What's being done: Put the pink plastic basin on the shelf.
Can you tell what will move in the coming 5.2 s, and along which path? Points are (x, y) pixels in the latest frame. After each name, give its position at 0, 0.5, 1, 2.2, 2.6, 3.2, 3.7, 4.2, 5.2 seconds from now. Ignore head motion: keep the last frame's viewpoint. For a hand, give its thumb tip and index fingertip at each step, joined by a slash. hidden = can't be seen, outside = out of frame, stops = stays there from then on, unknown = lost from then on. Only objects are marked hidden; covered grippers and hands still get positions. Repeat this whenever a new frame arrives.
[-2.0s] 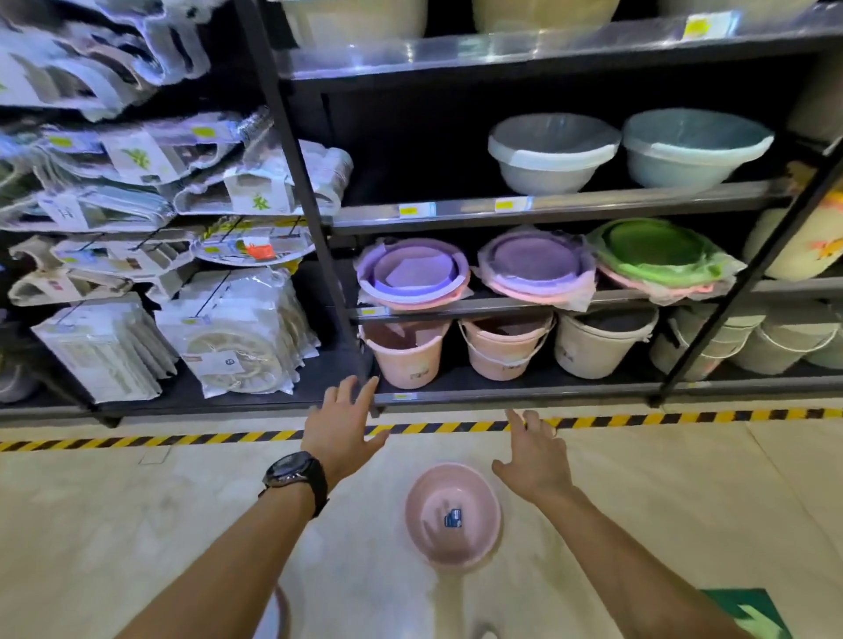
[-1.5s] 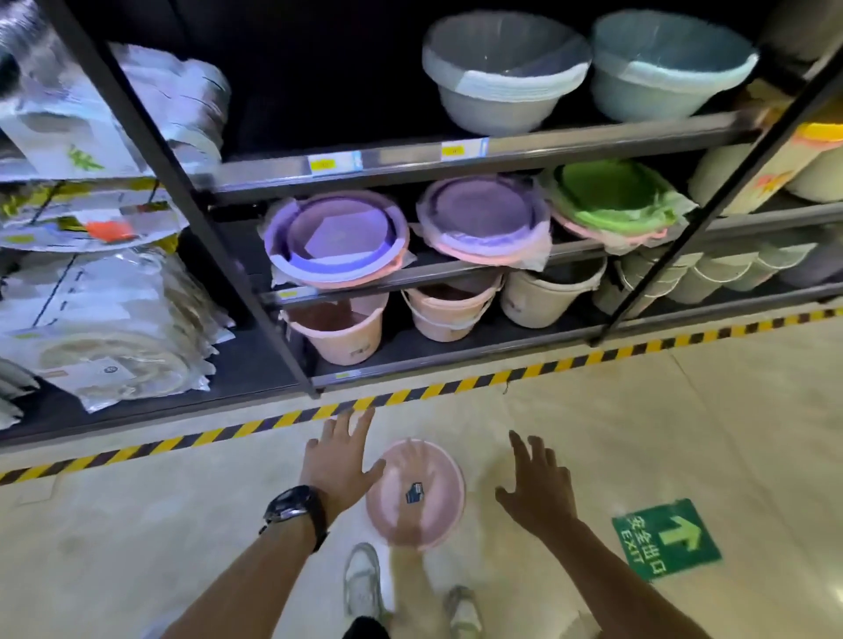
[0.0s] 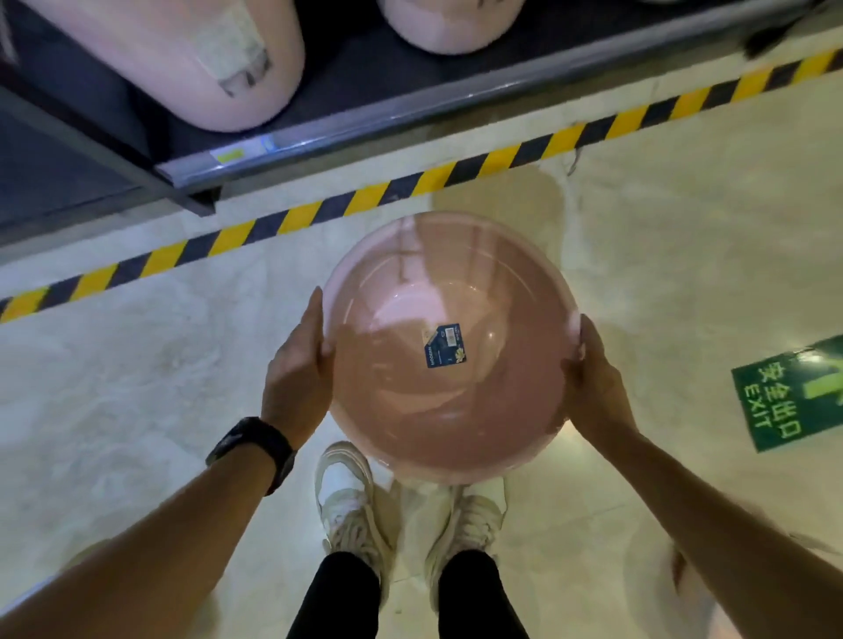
pink plastic basin: (450, 345) hidden hidden hidden hidden outside outside (780, 633) (760, 638)

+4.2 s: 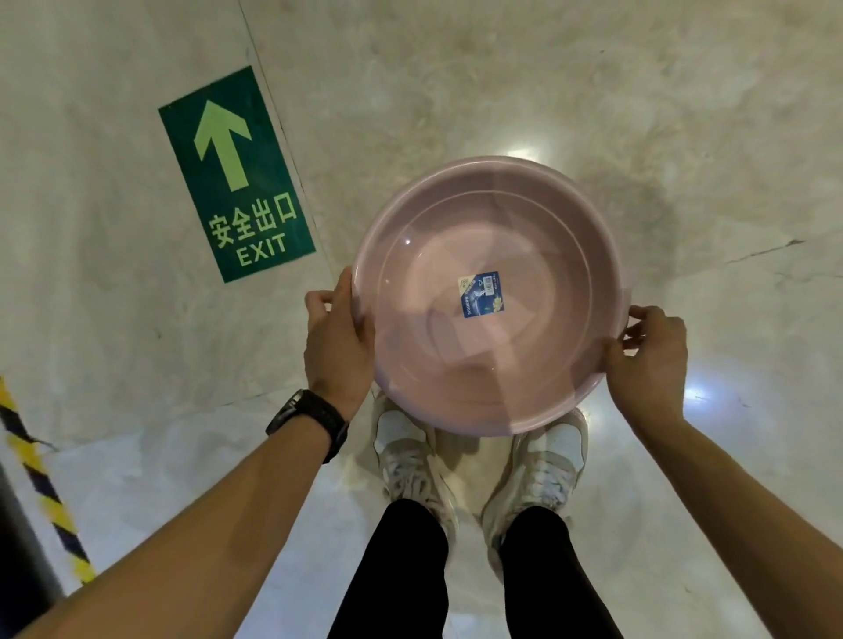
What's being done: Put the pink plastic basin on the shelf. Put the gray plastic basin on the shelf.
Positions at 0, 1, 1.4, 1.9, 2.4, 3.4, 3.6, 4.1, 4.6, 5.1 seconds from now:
pink plastic basin: (490, 295) (494, 371) stops

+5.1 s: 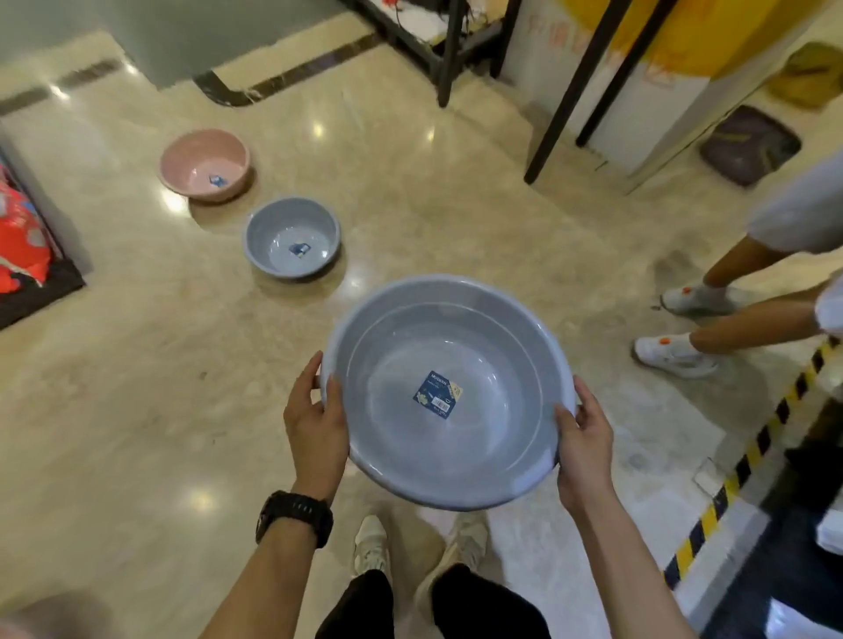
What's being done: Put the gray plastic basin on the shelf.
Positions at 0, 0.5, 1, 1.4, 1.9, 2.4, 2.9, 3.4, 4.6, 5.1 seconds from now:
gray plastic basin: (448, 391) (403, 292) (224, 264) outside hidden hidden outside outside outside outside
left hand: (334, 373)/(322, 353) (63, 329)/(68, 278) outside unknown
right hand: (557, 406)/(570, 377) (614, 254)/(622, 212) (443, 134)/(449, 75) outside unknown

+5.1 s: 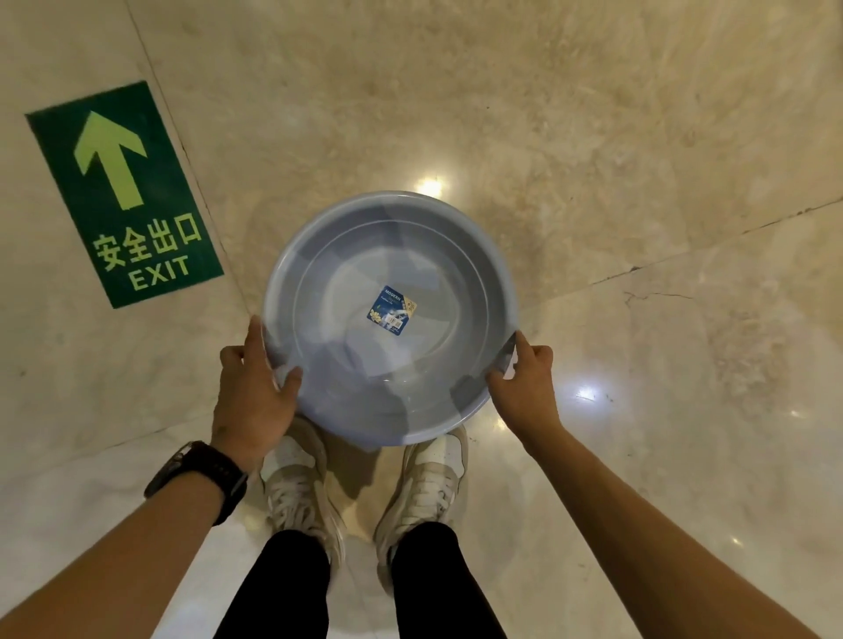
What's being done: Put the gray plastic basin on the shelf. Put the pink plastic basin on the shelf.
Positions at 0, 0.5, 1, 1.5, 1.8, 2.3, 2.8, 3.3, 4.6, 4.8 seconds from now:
gray plastic basin: (390, 318) (419, 338) stops
left hand: (299, 366)/(259, 315) (321, 395)/(254, 219) unknown
right hand: (485, 364)/(504, 332) (587, 391)/(691, 214) unknown

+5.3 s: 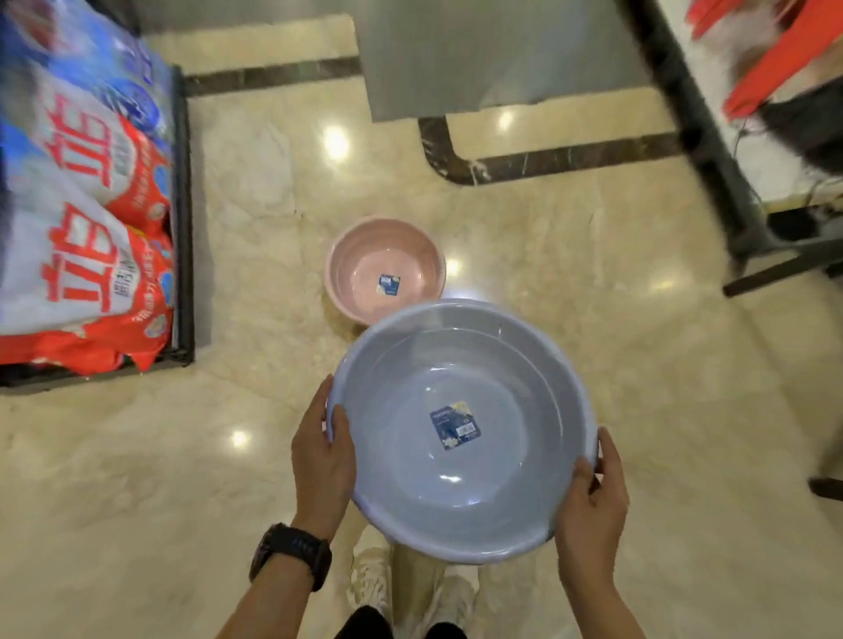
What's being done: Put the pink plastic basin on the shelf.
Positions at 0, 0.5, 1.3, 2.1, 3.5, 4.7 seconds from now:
gray plastic basin: (461, 430) hidden hidden hidden outside outside

